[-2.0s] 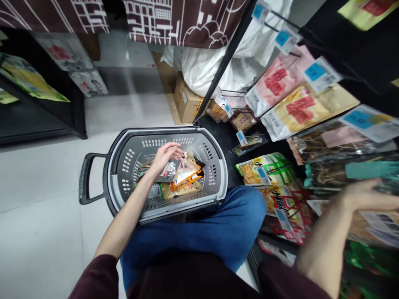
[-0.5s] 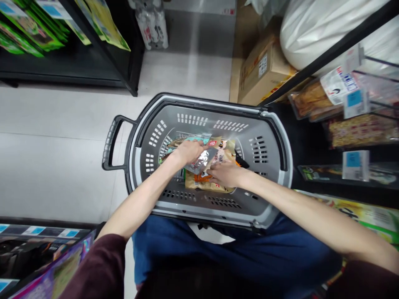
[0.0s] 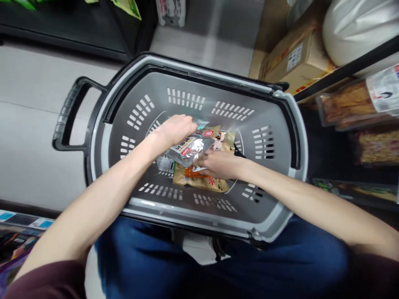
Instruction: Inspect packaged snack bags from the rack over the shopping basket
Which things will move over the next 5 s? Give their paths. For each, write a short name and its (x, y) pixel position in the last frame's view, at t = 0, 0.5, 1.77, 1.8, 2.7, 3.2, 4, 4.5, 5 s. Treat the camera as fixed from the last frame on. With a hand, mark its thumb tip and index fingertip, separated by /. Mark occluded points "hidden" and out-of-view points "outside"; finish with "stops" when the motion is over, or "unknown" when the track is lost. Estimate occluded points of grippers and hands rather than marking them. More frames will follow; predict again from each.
silver and teal dried fish snack bag: (201, 128) (190, 112) (214, 118) (215, 118) (214, 122) (215, 121) (214, 122) stops
gray snack bag with white label and red logo: (190, 149) (162, 169) stops
left hand: (185, 131)/(188, 134) (168, 88)/(186, 85) (186, 92)/(188, 78) (186, 92)/(189, 78) (190, 99)/(193, 95) (192, 98)/(193, 93) (192, 101)/(194, 97) (193, 100)/(194, 96) (190, 99)/(193, 92)

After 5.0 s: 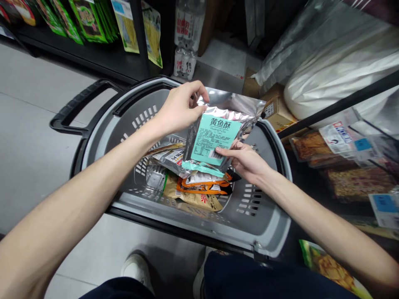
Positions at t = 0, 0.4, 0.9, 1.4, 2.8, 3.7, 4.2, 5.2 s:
silver and teal dried fish snack bag: (220, 133) (219, 132) (218, 131) (225, 125) (220, 116) (228, 129) (224, 137) (231, 129)
left hand: (205, 109)/(208, 104) (204, 109)/(207, 104) (203, 110)/(208, 106) (208, 115)/(211, 102) (212, 140)/(219, 122) (217, 132)/(222, 116) (209, 144)/(209, 137) (209, 145)/(215, 121)
right hand: (217, 149)/(217, 142) (217, 149)/(216, 143) (217, 149)/(217, 144) (223, 142)/(226, 143) (234, 140)/(222, 123) (228, 135)/(220, 133) (223, 138)/(220, 138) (218, 151)/(223, 137)

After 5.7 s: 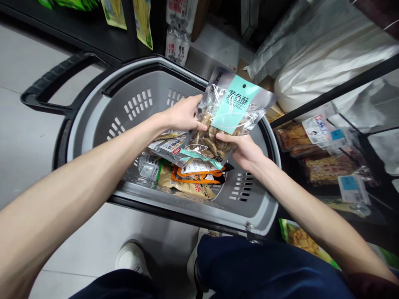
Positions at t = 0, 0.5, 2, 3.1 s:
right hand: (217, 135)/(220, 122) (225, 123)/(219, 123) (228, 122)/(224, 123) (232, 120)/(229, 119)

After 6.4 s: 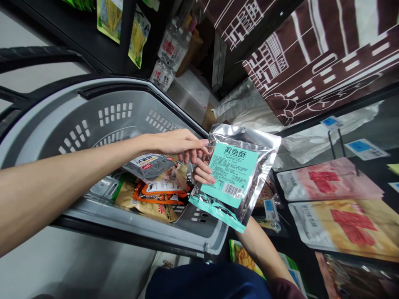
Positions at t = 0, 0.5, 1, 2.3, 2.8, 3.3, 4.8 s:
silver and teal dried fish snack bag: (235, 174) (235, 174) (234, 176) (234, 176) (233, 176) (200, 153) (188, 147)
left hand: (214, 145)/(205, 160) (213, 144)/(203, 161) (213, 144)/(203, 160) (211, 145)/(207, 157) (212, 145)/(201, 162) (209, 127)/(207, 138) (177, 137)/(178, 135)

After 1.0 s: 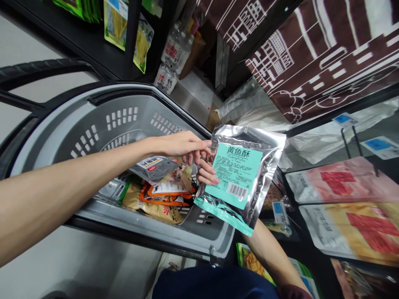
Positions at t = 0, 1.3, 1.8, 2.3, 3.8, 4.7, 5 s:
silver and teal dried fish snack bag: (239, 177) (239, 177) (239, 177) (205, 154) (192, 148) (193, 147) (197, 134)
left hand: (217, 145)/(208, 162) (215, 146)/(211, 158) (216, 146)/(206, 163) (213, 129)/(211, 139) (181, 138)/(182, 137) (183, 131)/(182, 136) (185, 108)/(183, 117)

